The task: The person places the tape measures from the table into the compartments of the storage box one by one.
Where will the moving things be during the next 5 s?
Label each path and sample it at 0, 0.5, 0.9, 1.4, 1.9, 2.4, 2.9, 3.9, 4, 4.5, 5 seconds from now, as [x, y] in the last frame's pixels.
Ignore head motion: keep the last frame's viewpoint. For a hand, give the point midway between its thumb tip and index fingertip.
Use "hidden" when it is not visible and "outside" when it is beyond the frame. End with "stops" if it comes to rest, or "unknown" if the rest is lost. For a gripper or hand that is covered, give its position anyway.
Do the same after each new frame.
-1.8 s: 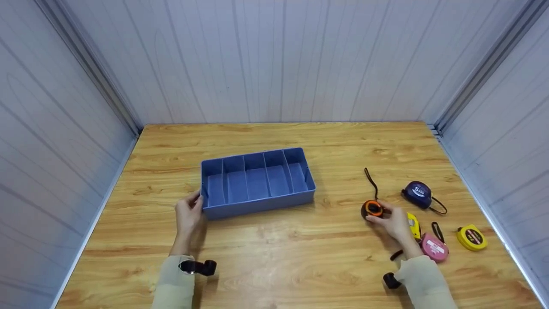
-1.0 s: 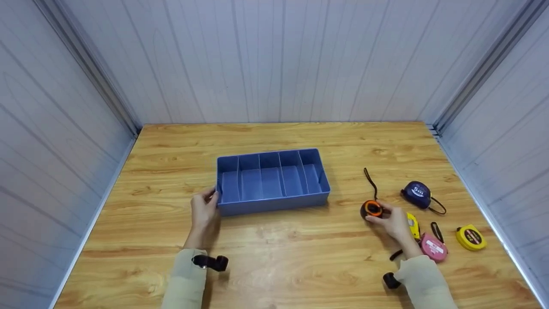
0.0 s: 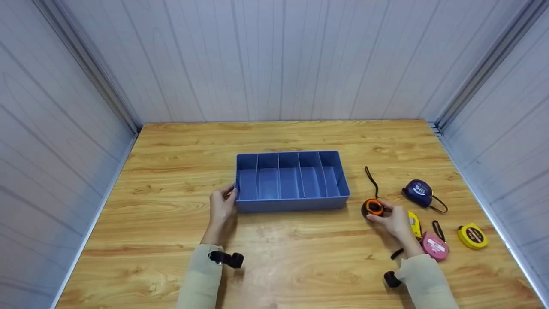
orange and black tape measure: [372, 209] [372, 209] [372, 209] [372, 208] [371, 206] [363, 206] [351, 203] [321, 200] [318, 199] [302, 196] [289, 193]
right hand: [370, 205] [370, 206] [370, 206] [371, 205] [369, 204] [362, 204] [350, 203] [318, 198] [315, 198] [300, 194] [288, 191]

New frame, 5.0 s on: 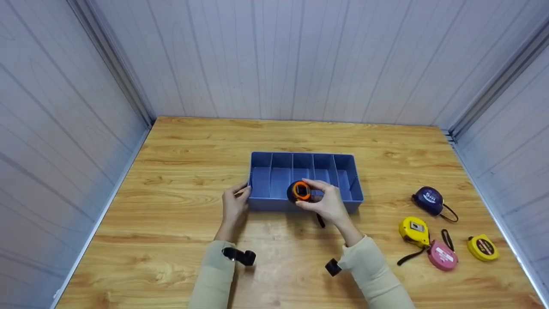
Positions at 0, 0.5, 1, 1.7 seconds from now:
orange and black tape measure: [298, 192] [285, 186] [275, 181] [267, 171]
right hand: [297, 190] [282, 184] [272, 179] [263, 168]

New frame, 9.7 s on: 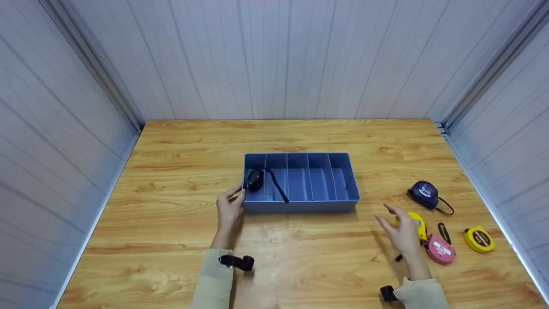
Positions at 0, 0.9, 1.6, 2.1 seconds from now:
right hand: [378, 209] [397, 210] [401, 215] [401, 218]

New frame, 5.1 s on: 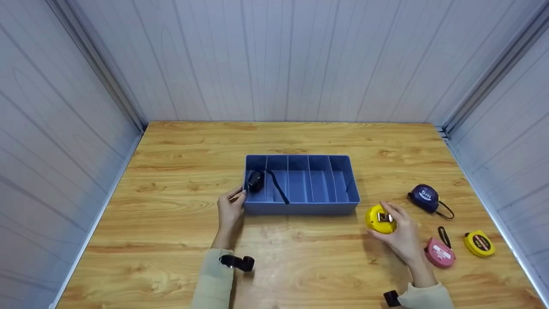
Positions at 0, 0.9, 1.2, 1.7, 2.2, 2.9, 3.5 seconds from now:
yellow tape measure with metal clip: [381, 220] [360, 214] [352, 212] [340, 207] [330, 202] [318, 193] [306, 185]
right hand: [373, 214] [351, 209] [343, 207] [331, 203] [321, 198] [309, 188] [296, 182]

